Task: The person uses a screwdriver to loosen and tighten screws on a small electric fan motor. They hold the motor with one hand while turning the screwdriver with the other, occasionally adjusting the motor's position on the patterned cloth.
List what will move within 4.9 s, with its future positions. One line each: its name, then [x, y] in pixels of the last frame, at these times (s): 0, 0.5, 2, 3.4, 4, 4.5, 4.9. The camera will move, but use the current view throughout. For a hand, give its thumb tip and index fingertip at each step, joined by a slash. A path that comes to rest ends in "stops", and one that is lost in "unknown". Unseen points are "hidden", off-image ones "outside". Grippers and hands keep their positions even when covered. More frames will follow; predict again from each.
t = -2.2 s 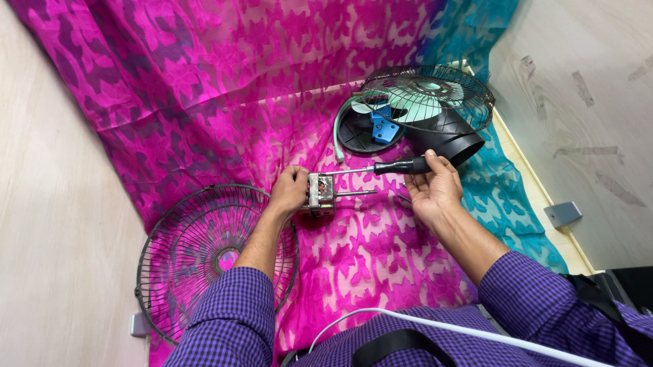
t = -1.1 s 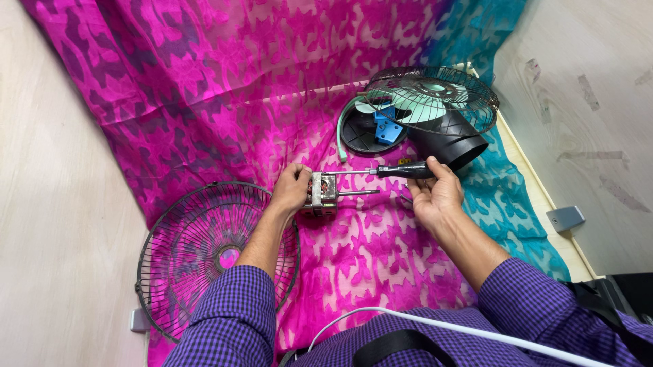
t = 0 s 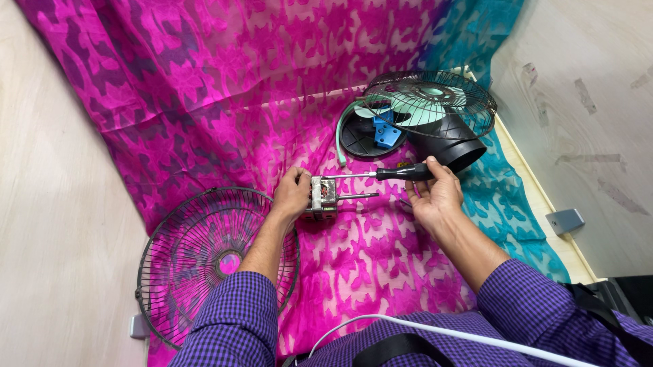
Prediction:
right hand: [430, 163]/[440, 166] [431, 165]/[439, 168] [435, 176]/[442, 167] [435, 166]/[435, 168] stops

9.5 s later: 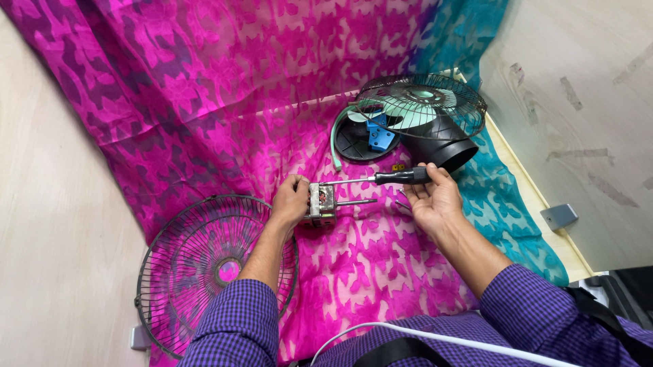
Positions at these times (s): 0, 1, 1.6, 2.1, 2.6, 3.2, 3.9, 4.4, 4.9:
right hand: [431, 167]/[438, 169] [432, 173]/[440, 166] [431, 167]/[435, 170] [431, 168]/[438, 169] [429, 168]/[437, 171] [426, 172]/[436, 169] [428, 176]/[435, 171] [428, 173]/[425, 175] [431, 175]/[439, 167]

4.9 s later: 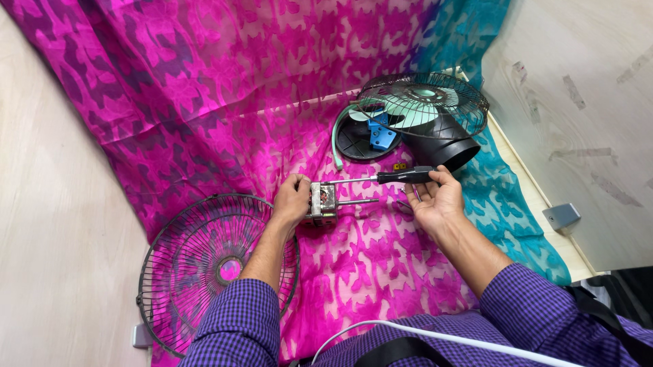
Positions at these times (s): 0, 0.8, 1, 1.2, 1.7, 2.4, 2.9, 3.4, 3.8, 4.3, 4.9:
right hand: [432, 174]/[441, 166] [428, 169]/[437, 168] [425, 172]/[436, 170] [424, 173]/[433, 167] [428, 163]/[432, 165] [432, 164]/[434, 167] [430, 163]/[431, 167] [433, 171]/[440, 165] [432, 166]/[429, 169] [429, 168]/[426, 168] [433, 165]/[433, 165]

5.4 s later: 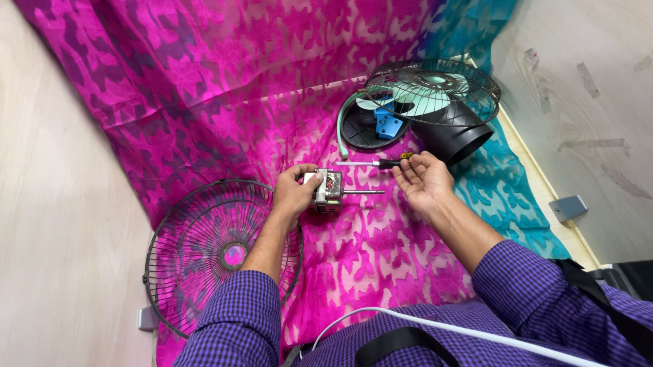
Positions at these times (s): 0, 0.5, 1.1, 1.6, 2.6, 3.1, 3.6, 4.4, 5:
black-handled screwdriver: [385, 164] [371, 165] [392, 163] stops
long silver screw: hidden hidden hidden [335, 172] [343, 156] [340, 155] [347, 166] [351, 166] [352, 163]
left hand: [320, 176]/[316, 169] [321, 175]/[318, 168] [322, 177]/[320, 171] [323, 177]/[321, 172] [322, 161]/[319, 154] [332, 159]/[329, 151] [336, 165]/[335, 158] stops
right hand: [414, 158]/[420, 153] [371, 162]/[369, 159] [336, 172]/[335, 173] [337, 172]/[339, 175] [353, 159]/[352, 159] [353, 161]/[350, 157] [357, 171]/[352, 166] [363, 172]/[359, 164] [365, 165]/[359, 162]

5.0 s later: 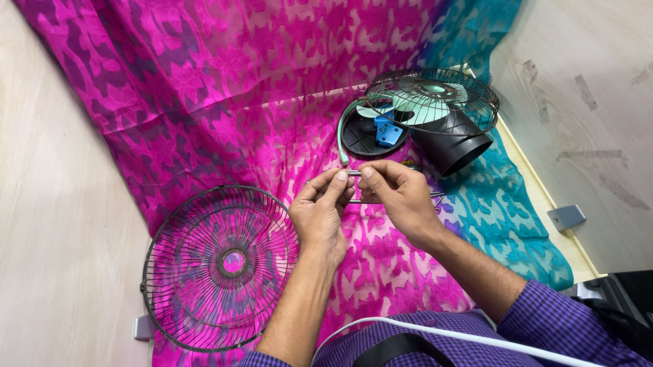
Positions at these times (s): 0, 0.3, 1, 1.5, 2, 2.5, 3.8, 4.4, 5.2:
black-handled screwdriver: [392, 172] [392, 172] [392, 172] [392, 172] [392, 172] [392, 172] [392, 172] [369, 177] [390, 182]
long silver screw: [354, 172] [353, 173] [358, 170] [359, 171] [367, 180] [405, 190] [403, 190] hidden hidden
left hand: [342, 175]/[337, 169] [341, 174]/[336, 168] [346, 171]/[341, 164] [346, 172]/[341, 165] [358, 181]/[345, 167] [326, 198]/[311, 178] [332, 199]/[316, 186] [331, 191]/[316, 177] [352, 208]/[319, 168]
right hand: [367, 174]/[360, 171] [362, 177]/[357, 175] [368, 173]/[362, 171] [365, 177]/[362, 173] [375, 185]/[373, 179] [408, 199]/[413, 192] [367, 208]/[362, 205] [398, 185]/[388, 167] [416, 199]/[409, 184]

